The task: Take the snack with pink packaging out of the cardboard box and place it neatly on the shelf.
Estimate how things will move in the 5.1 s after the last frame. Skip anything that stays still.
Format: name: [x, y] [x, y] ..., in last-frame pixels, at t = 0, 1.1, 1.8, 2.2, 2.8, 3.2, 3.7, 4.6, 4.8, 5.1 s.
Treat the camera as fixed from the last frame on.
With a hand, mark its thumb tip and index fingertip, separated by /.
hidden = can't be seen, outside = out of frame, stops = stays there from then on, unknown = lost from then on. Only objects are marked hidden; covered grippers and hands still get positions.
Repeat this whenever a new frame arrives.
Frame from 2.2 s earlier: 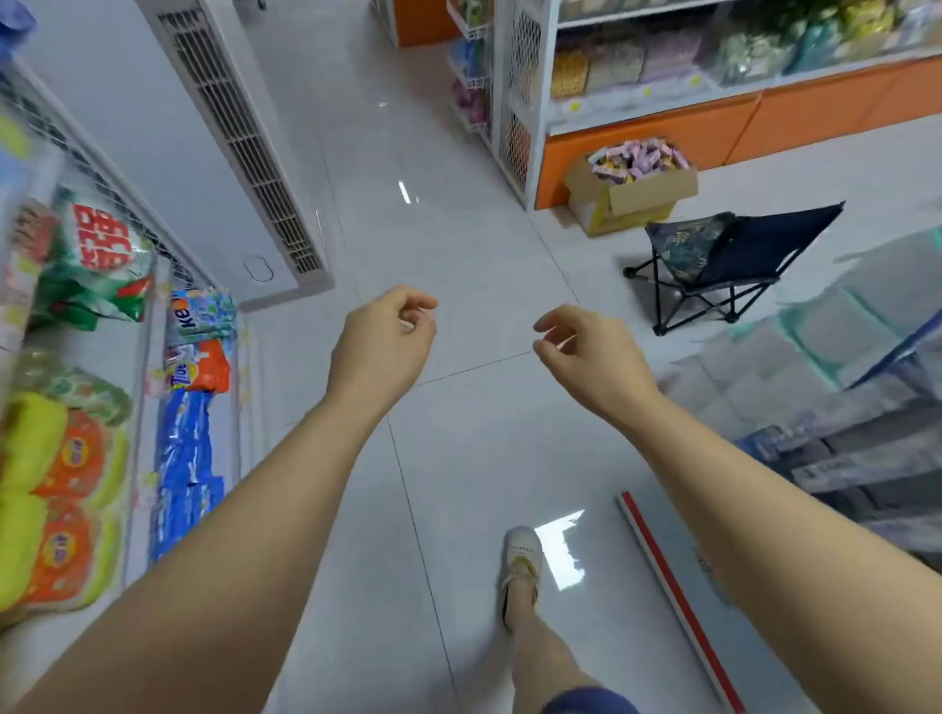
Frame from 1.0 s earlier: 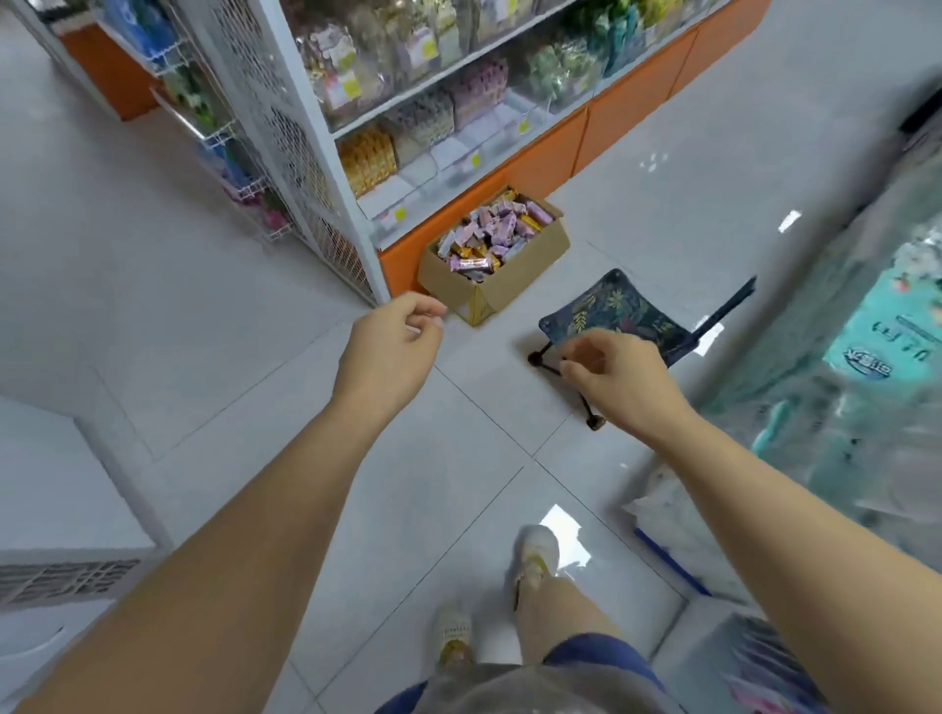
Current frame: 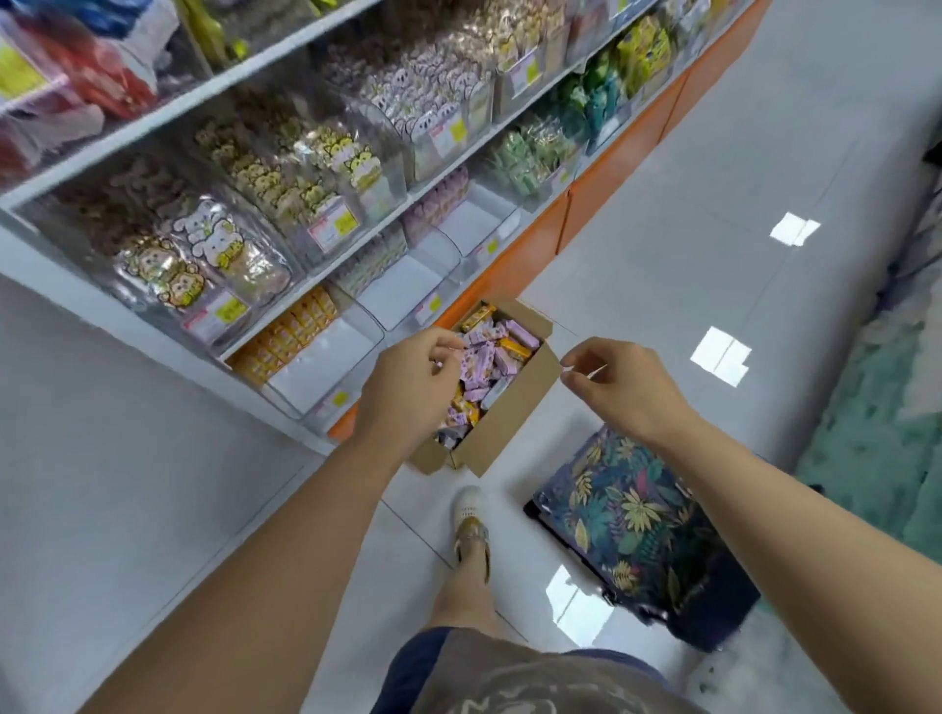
pink snack packet: hidden hidden hidden hidden hidden [456, 349] [453, 348] [458, 340] [469, 314] [491, 255]
pink snack packet: hidden hidden hidden hidden hidden hidden [466, 361] [473, 340] [486, 313] [514, 260]
pink snack packet: hidden hidden hidden hidden hidden hidden [484, 361] [477, 348] [484, 314] [506, 257]
pink snack packet: hidden hidden hidden hidden hidden hidden hidden [476, 323] [484, 292] [512, 235]
pink snack packet: hidden hidden hidden hidden hidden hidden [496, 363] [491, 350] [496, 323] [520, 270]
left hand: [452, 350]/[466, 345] [468, 158]/[474, 158] [466, 238]/[468, 238] [464, 301]/[464, 299] [470, 356]/[460, 350] [478, 366]/[463, 355] [472, 373]/[458, 352] [468, 343]/[460, 330] [480, 318]/[478, 304] [504, 269]/[508, 254]
right hand: [563, 369]/[560, 371] [532, 149]/[527, 153] [517, 205]/[513, 213] [501, 284]/[498, 289] [499, 345]/[472, 333] [502, 355]/[472, 350] [499, 357]/[474, 346] [498, 346]/[472, 335] [503, 325]/[478, 307] [520, 273]/[503, 249]

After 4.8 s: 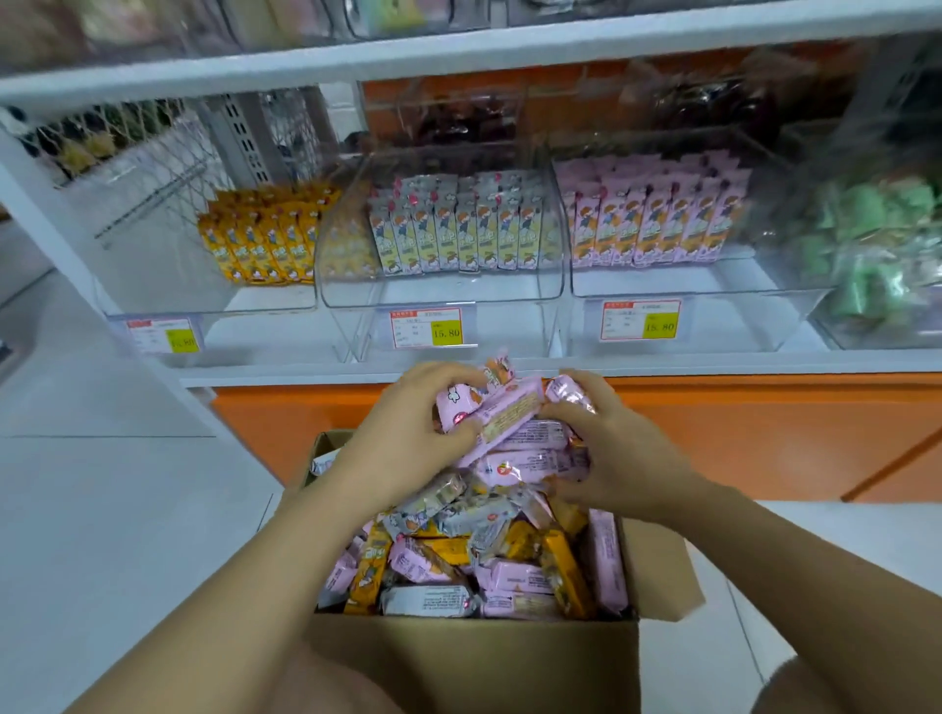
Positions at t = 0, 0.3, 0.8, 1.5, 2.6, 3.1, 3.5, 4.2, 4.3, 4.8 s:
pink snack packet: [471, 392] [587, 267] [619, 176] [616, 193] [598, 187] [608, 190] [593, 189] [568, 234] [568, 215] [571, 221]
pink snack packet: [500, 418] [655, 312] [668, 185] [638, 199] [705, 149] [688, 167] [636, 176] [591, 219] stops
pink snack packet: [533, 434] [652, 337] [697, 229] [640, 291] stops
pink snack packet: [568, 395] [712, 292] [762, 194] [704, 287] stops
pink snack packet: [527, 468] [649, 377] [700, 246] [621, 303] stops
left hand: [481, 419]/[494, 381] [587, 325]/[615, 269] [614, 206]/[628, 168] [609, 223]/[628, 184] [604, 177]/[605, 142] [601, 180]/[638, 140] [586, 171]/[614, 134] [548, 193]/[571, 171] [549, 196]/[573, 175] [545, 201]/[572, 175]
right hand: [544, 487]/[528, 407] [659, 397]/[653, 305] [702, 270]/[717, 206] [648, 230]/[642, 214] [702, 199]/[716, 153] [669, 192]/[663, 129] [605, 192]/[595, 148] [588, 220]/[582, 179] [600, 214]/[595, 176] [620, 281]/[642, 260]

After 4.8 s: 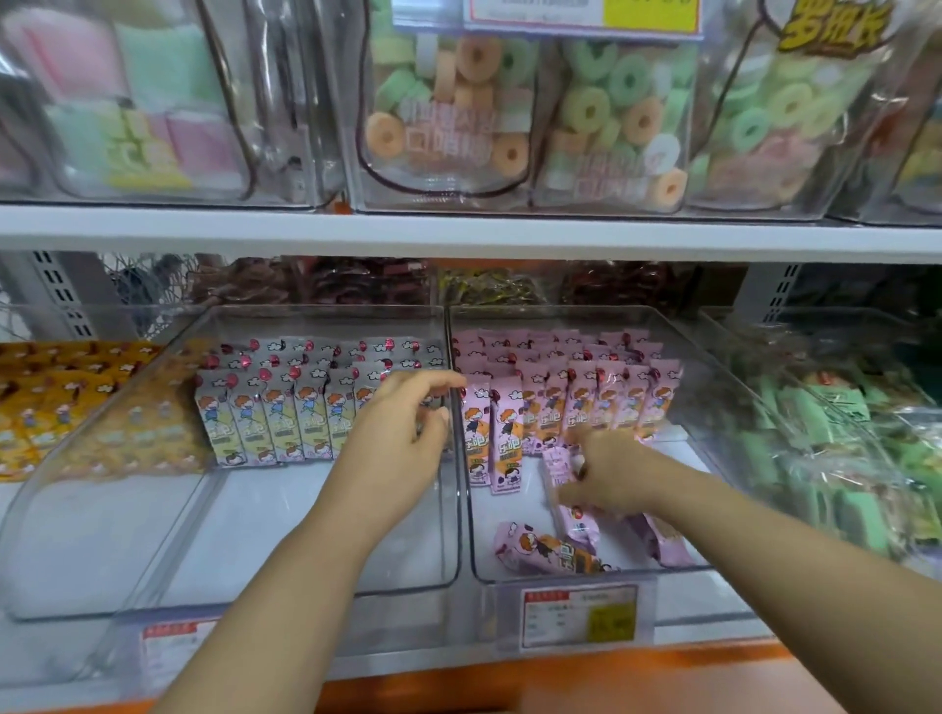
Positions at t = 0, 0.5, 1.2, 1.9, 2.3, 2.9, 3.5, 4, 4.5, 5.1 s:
pink snack packet: [477, 431] [480, 431] [494, 444] [482, 439] [482, 440] [480, 440] [478, 442] [480, 440] [480, 442] [484, 461]
pink snack packet: [570, 496] [587, 433] [596, 383] [545, 439] [536, 434] [537, 434] [553, 438] [541, 444] [533, 436] [543, 443]
left hand: [441, 403]/[475, 374] [449, 389]/[487, 365] [540, 386]/[538, 365] [482, 388]/[506, 383] [480, 388]/[506, 386] [479, 388]/[506, 388] [479, 389]/[505, 387] [479, 387]/[505, 386] [479, 389]/[505, 387] [536, 404]/[555, 401]
right hand: [545, 493]/[570, 457] [559, 445]/[598, 448] [619, 383]/[617, 357] [556, 428]/[550, 377] [541, 408]/[544, 375] [541, 405]/[537, 374] [567, 421]/[570, 371] [552, 418]/[556, 396] [534, 407]/[526, 370] [577, 411]/[560, 372]

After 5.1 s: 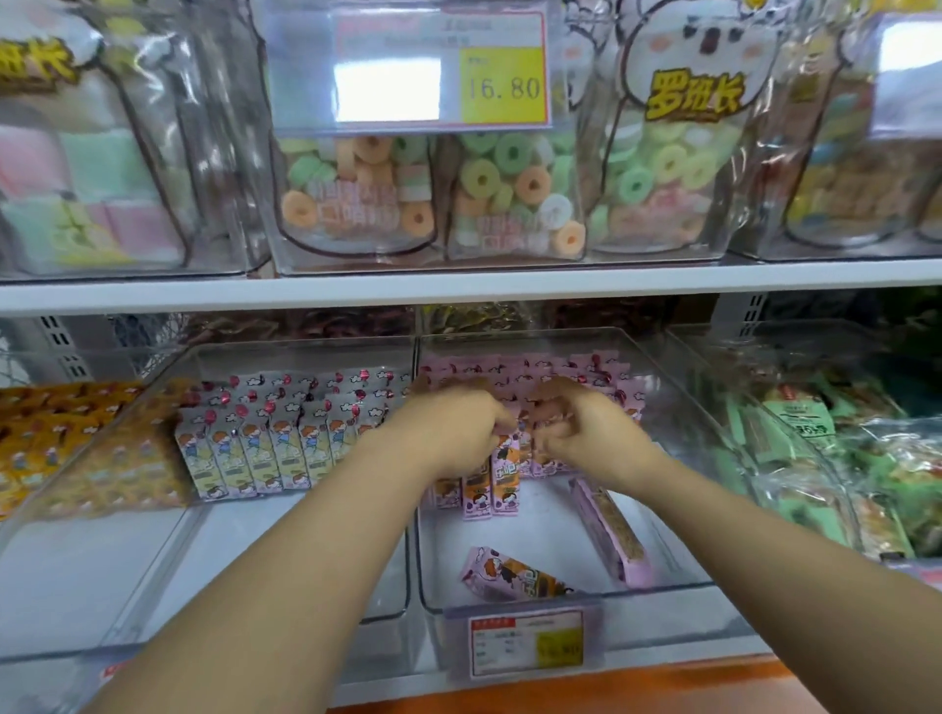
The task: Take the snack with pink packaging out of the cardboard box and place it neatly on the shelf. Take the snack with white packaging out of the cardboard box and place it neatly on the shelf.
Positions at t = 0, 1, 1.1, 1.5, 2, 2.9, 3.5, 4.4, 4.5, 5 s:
pink snack packet: [612, 533] [570, 456] [582, 458] [577, 463] [537, 463] [537, 463] [539, 462] [550, 471] stops
pink snack packet: [515, 577] [515, 577] [515, 577] [515, 577] [515, 577] [600, 561] [566, 451] [581, 456] stops
left hand: [498, 431]/[519, 427] [521, 431]/[529, 374] [518, 432]/[535, 381] [509, 438]/[530, 406] [504, 421]/[543, 409] [487, 419]/[535, 411] [503, 414]/[538, 404] outside outside outside
right hand: [541, 435]/[525, 397] [567, 432]/[555, 407] [575, 433]/[564, 428] [568, 489]/[558, 448] [543, 430]/[543, 400] [591, 567]/[596, 559] [555, 442]/[578, 432] outside outside outside

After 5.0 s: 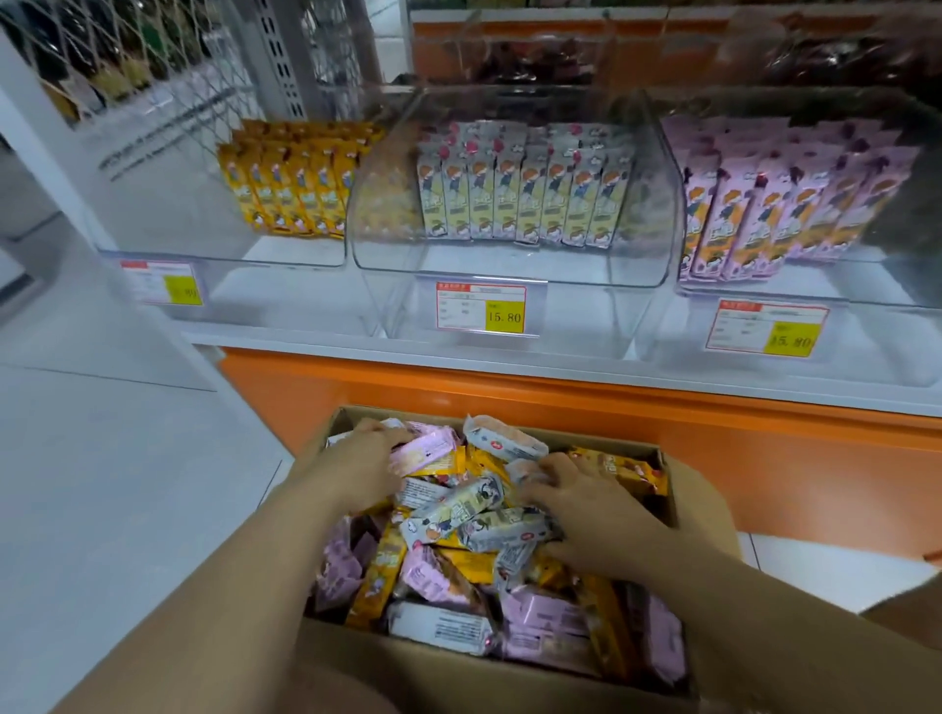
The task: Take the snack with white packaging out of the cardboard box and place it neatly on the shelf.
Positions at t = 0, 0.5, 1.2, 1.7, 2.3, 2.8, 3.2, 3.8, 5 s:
white snack packet: [453, 508] [466, 502] [467, 508] [457, 526] [454, 504] [446, 470] [380, 262] [431, 156] [444, 126]
white snack packet: hidden hidden [528, 485] [507, 518] [498, 512] [547, 501] [625, 263] [503, 199] [506, 117]
white snack packet: [505, 437] [505, 437] [505, 437] [482, 446] [493, 451] [521, 415] [550, 162] [482, 239] [482, 239]
white snack packet: [505, 529] [502, 524] [486, 543] [478, 558] [467, 549] [507, 538] [510, 340] hidden [563, 305]
left hand: [404, 480]/[414, 428] [456, 511]/[456, 484] [448, 539]/[442, 483] [450, 511]/[454, 500] [452, 522]/[467, 478] [463, 489]/[474, 433] [433, 293]/[450, 191] [444, 206]/[441, 140] [455, 168]/[457, 124]
right hand: [536, 536]/[507, 483] [512, 525]/[496, 441] [514, 527]/[507, 440] [505, 549]/[472, 481] [494, 544]/[491, 483] [531, 534]/[529, 491] [564, 341]/[567, 280] [517, 280]/[542, 226] [509, 157]/[541, 134]

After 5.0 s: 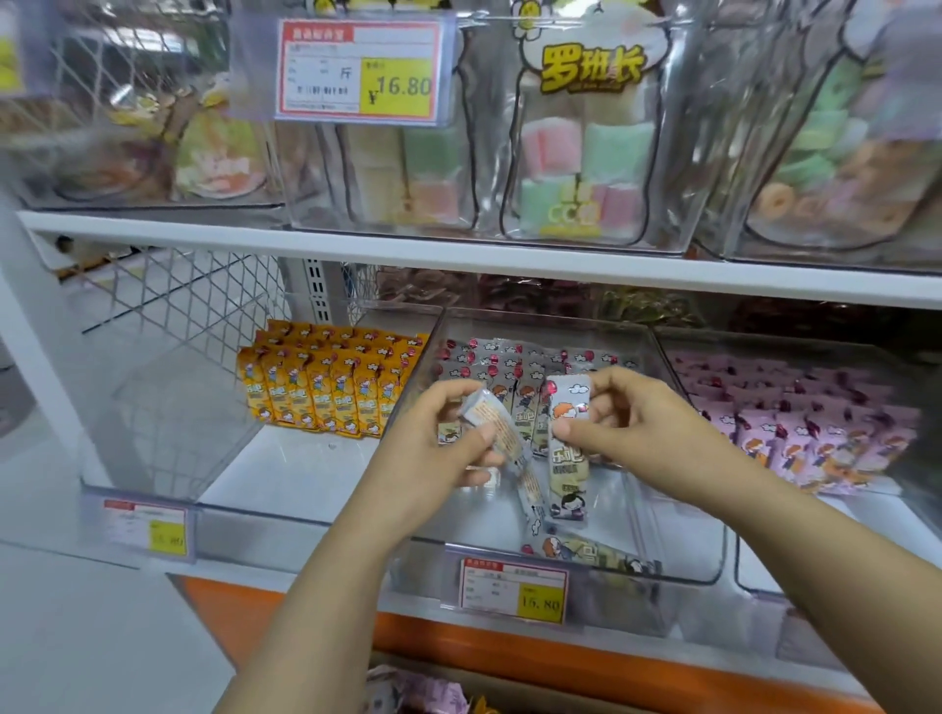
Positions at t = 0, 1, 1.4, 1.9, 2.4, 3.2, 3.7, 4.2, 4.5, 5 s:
white snack packet: [496, 427] [507, 461] [459, 448] [430, 423] stops
white snack packet: [568, 446] [549, 450] [505, 439] [463, 427] [471, 430] stops
white snack packet: [531, 505] [531, 505] [531, 505] [531, 505] [531, 505] [515, 431] [484, 424] [508, 454] [513, 463] [504, 436]
white snack packet: [601, 555] [601, 555] [601, 555] [601, 555] [601, 555] [601, 555] [591, 540] [548, 459] [549, 462] [530, 435]
left hand: [491, 427]/[495, 388] [516, 434]/[501, 346] [478, 415]/[477, 373] [407, 398]/[414, 381] [407, 400]/[414, 383] [487, 400]/[487, 330] [492, 406]/[483, 352] [513, 435]/[506, 377] [519, 443]/[517, 386] [430, 392]/[451, 363]
right hand: [547, 424]/[577, 403] [524, 438]/[515, 392] [474, 434]/[477, 406] [439, 407]/[459, 367] [489, 402]/[497, 363] [516, 429]/[475, 405] [551, 522]/[538, 474] [526, 454]/[540, 409] [513, 442]/[517, 417] [507, 411]/[516, 375]

